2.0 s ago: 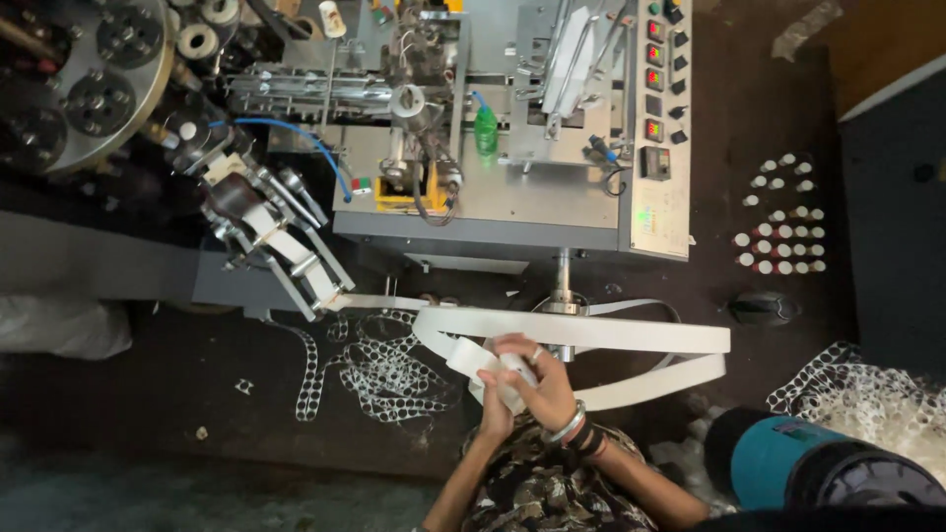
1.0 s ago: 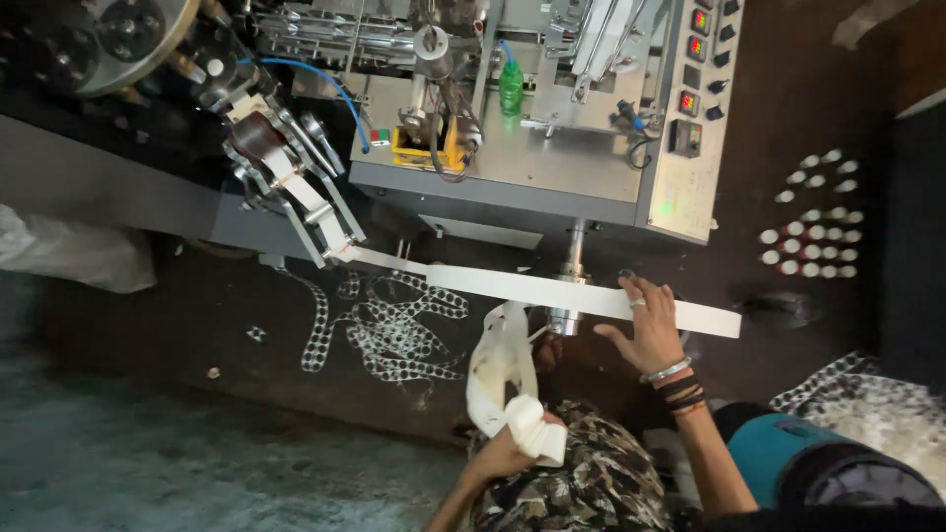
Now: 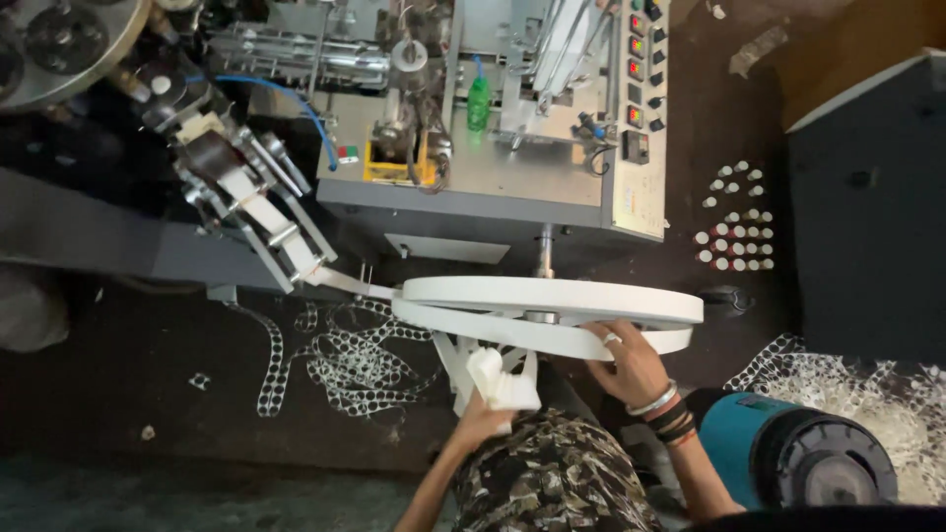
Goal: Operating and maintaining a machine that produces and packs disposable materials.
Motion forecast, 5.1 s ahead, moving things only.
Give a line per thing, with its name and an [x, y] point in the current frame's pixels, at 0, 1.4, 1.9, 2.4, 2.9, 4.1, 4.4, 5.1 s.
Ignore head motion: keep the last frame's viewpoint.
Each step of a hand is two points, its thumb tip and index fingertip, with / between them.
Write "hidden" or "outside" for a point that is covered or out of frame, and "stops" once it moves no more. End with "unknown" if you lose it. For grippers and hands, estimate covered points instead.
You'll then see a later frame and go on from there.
bundle of white paper strip loops: [498, 381] [496, 361] [529, 357] [517, 364] [512, 371] [514, 363] [523, 367] [489, 352]
large white paper roll: [551, 297] [567, 288] stops
left hand: [513, 407]/[500, 372] [513, 368]/[506, 346] [550, 364]/[544, 316] [563, 403]/[545, 344] [525, 365]/[539, 363] [550, 382]/[548, 356] [566, 400]/[550, 342] [513, 343]/[506, 319]
right hand: [590, 356]/[589, 322] [595, 304]/[601, 270] [570, 352]/[552, 323] [559, 359]/[528, 320] [590, 307]/[596, 269] [559, 345]/[558, 313] [566, 353]/[539, 321] [573, 335]/[575, 297]

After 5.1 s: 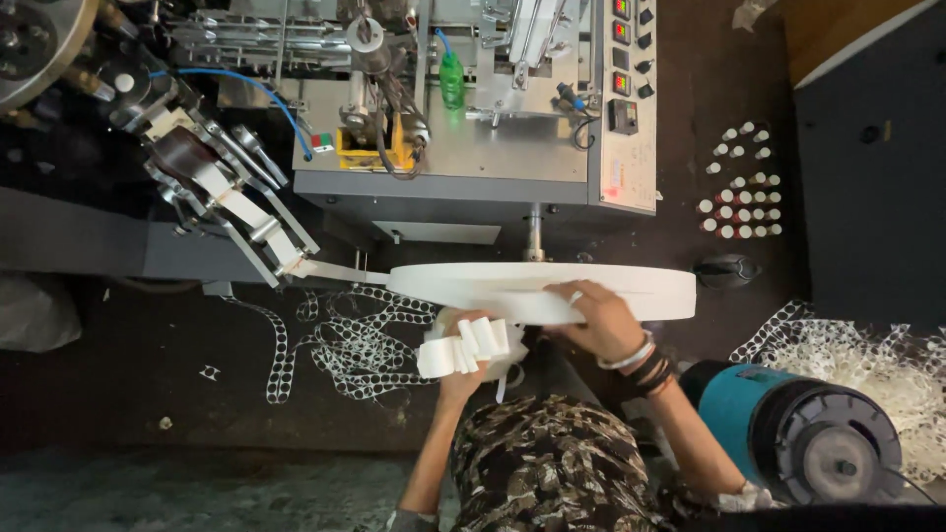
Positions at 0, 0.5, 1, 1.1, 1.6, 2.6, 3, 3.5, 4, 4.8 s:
bundle of white paper strip loops: [466, 347] [466, 357] [431, 385] [421, 390] [421, 383] [476, 358] [481, 368] [458, 367] [460, 368] [482, 377]
left hand: [491, 337]/[483, 312] [509, 368]/[487, 325] [449, 379]/[434, 368] [432, 379]/[417, 371] [427, 376]/[403, 368] [517, 367]/[498, 337] [501, 368]/[496, 343] [470, 374]/[450, 350] [465, 364]/[463, 351] [509, 373]/[490, 334]
right hand: [550, 327]/[551, 287] [491, 346]/[477, 324] [572, 296]/[583, 254] [582, 293]/[587, 253] [585, 290]/[588, 255] [509, 342]/[486, 314] [571, 299]/[587, 265] [578, 294]/[587, 261] [573, 295]/[576, 263] [512, 376]/[496, 348]

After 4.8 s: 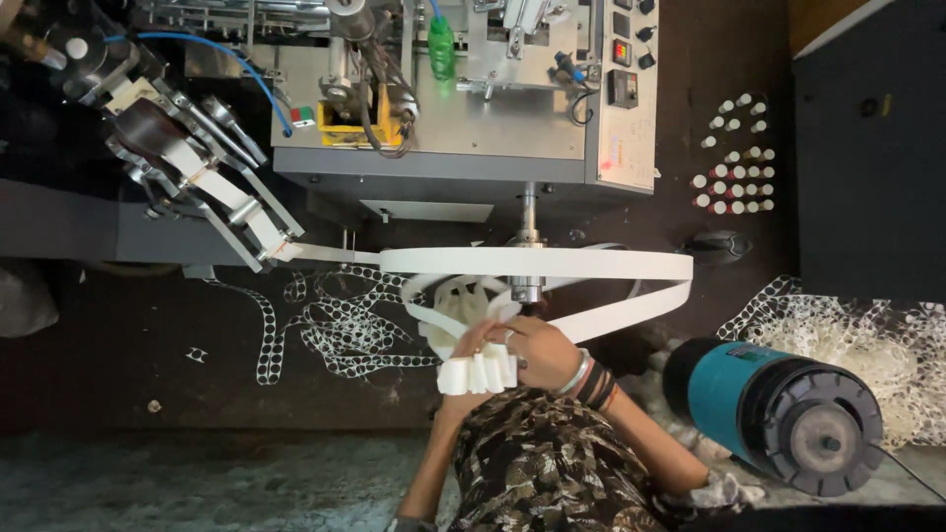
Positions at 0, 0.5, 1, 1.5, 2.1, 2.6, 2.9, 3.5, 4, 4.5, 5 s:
bundle of white paper strip loops: [476, 366] [483, 364] [476, 359] [484, 359] [488, 378] [469, 372] [459, 368] [500, 370] [486, 352] [488, 354] [497, 356]
large white paper roll: [535, 263] [540, 262] [539, 261] [539, 259] [539, 260] [541, 262] [539, 260] [547, 263] [556, 256] [562, 249] [562, 245]
left hand: [504, 362]/[484, 323] [497, 390]/[489, 343] [483, 372]/[482, 349] [499, 363]/[500, 349] [509, 364]/[492, 325] [492, 367]/[487, 336] [469, 366]/[469, 337] [514, 373]/[511, 330] [506, 350]/[501, 322] [503, 354]/[495, 324] [520, 355]/[508, 324]
right hand: [507, 365]/[490, 337] [562, 297]/[589, 248] [674, 282]/[693, 245] [668, 279]/[671, 250] [568, 360]/[555, 325] [568, 297]/[592, 250] [667, 278]/[689, 251] [675, 280]/[682, 249] [650, 289]/[684, 241] [643, 266]/[651, 232] [601, 310]/[603, 277]

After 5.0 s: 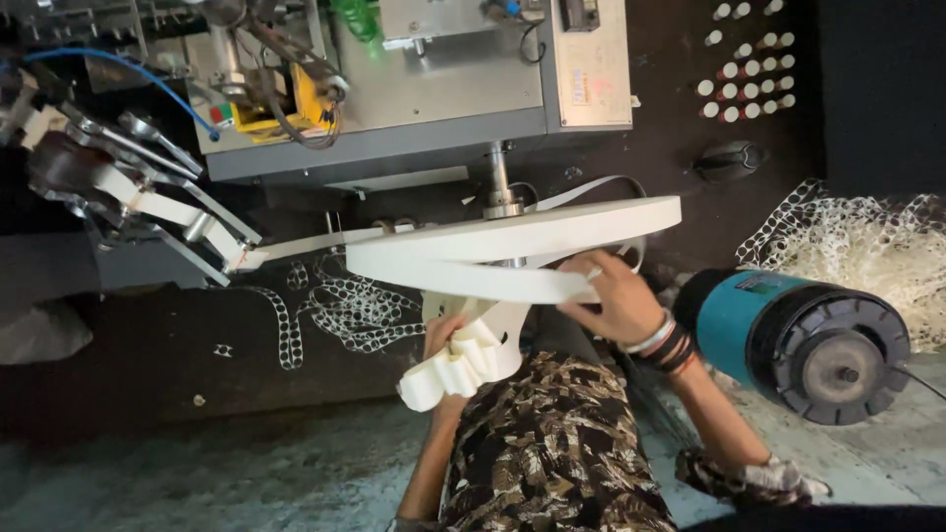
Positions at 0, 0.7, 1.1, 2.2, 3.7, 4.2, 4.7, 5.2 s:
bundle of white paper strip loops: [461, 364] [462, 334] [445, 350] [461, 372] [480, 381] [457, 359] [473, 364] [481, 379]
large white paper roll: [514, 236] [500, 236] [491, 231] [482, 235] stops
left hand: [492, 352]/[475, 322] [489, 323]/[472, 300] [477, 327]/[462, 317] [467, 353]/[466, 331] [472, 368]/[485, 334] [474, 357]/[461, 336] [485, 376]/[475, 342] [476, 350]/[477, 345]
right hand: [565, 304]/[564, 267] [526, 273]/[527, 221] [520, 276]/[516, 242] [500, 302]/[492, 276] [510, 339]/[482, 305] [481, 289]/[468, 239] [555, 252]/[554, 213] [536, 329]/[523, 300]

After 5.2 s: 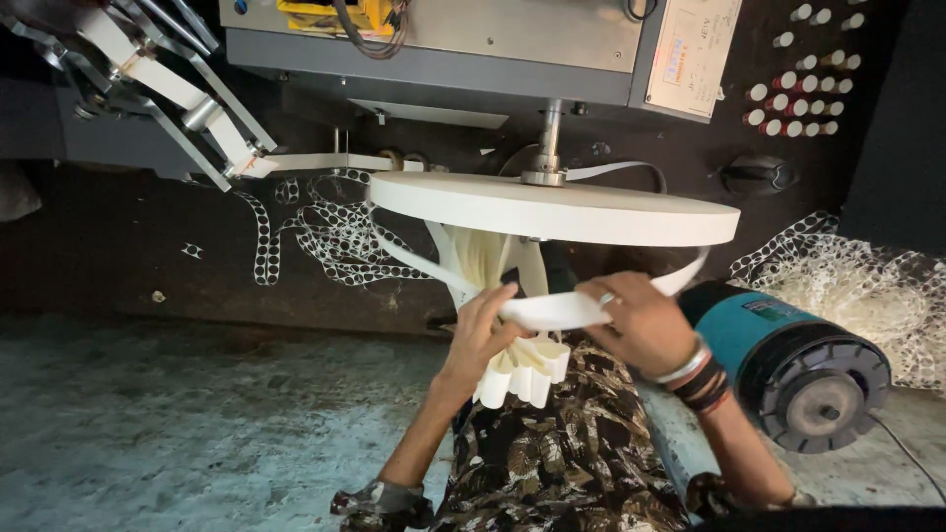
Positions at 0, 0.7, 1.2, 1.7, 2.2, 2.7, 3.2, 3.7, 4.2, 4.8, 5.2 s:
bundle of white paper strip loops: [517, 362] [525, 360] [520, 353] [510, 353] [519, 352] [511, 351] [511, 362] [513, 363] [524, 363] [557, 362] [553, 358]
large white paper roll: [553, 210] [557, 208] [559, 210] [556, 214] [558, 209] [560, 211] [568, 217] [568, 221] [565, 213] [591, 220] [578, 215]
left hand: [516, 331]/[518, 325] [532, 374]/[537, 334] [525, 360]/[531, 322] [520, 349]/[517, 330] [527, 357]/[526, 335] [521, 358]/[519, 321] [524, 358]/[521, 337] [526, 362]/[522, 347] [525, 379]/[536, 325] [562, 382]/[569, 351] [555, 382]/[561, 345]
right hand: [589, 324]/[584, 291] [554, 251]/[584, 195] [537, 249]/[551, 196] [594, 261]/[604, 222] [556, 286]/[569, 227] [651, 244]/[687, 199] [654, 270]/[665, 240] [577, 303]/[578, 229] [701, 247]/[719, 206] [587, 264]/[620, 208] [668, 260]/[718, 209]

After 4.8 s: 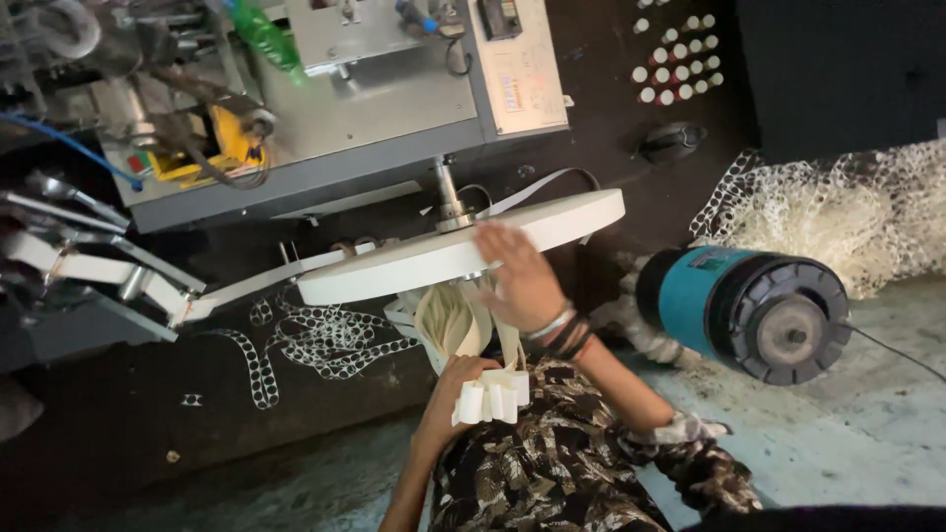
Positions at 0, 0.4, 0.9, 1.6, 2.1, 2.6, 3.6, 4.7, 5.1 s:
bundle of white paper strip loops: [486, 384] [481, 382] [479, 386] [469, 404] [458, 401] [467, 390] [456, 390] [449, 306] [447, 313]
large white paper roll: [464, 250] [465, 247] [467, 248] [459, 251] [457, 249] [458, 250] [452, 251] [446, 260] [448, 260]
left hand: [496, 401]/[495, 369] [489, 403]/[485, 367] [486, 408]/[483, 371] [469, 393]/[467, 373] [472, 411]/[459, 363] [471, 402]/[469, 365] [454, 380]/[458, 367] [464, 311]/[419, 251] [457, 319]/[420, 252]
right hand: [479, 288]/[480, 232] [560, 256]/[572, 199] [584, 236]/[585, 199] [490, 381]/[464, 346] [587, 233]/[587, 193] [540, 259]/[530, 227] [571, 233]/[587, 189] [472, 283]/[475, 241] [438, 253]/[450, 240]

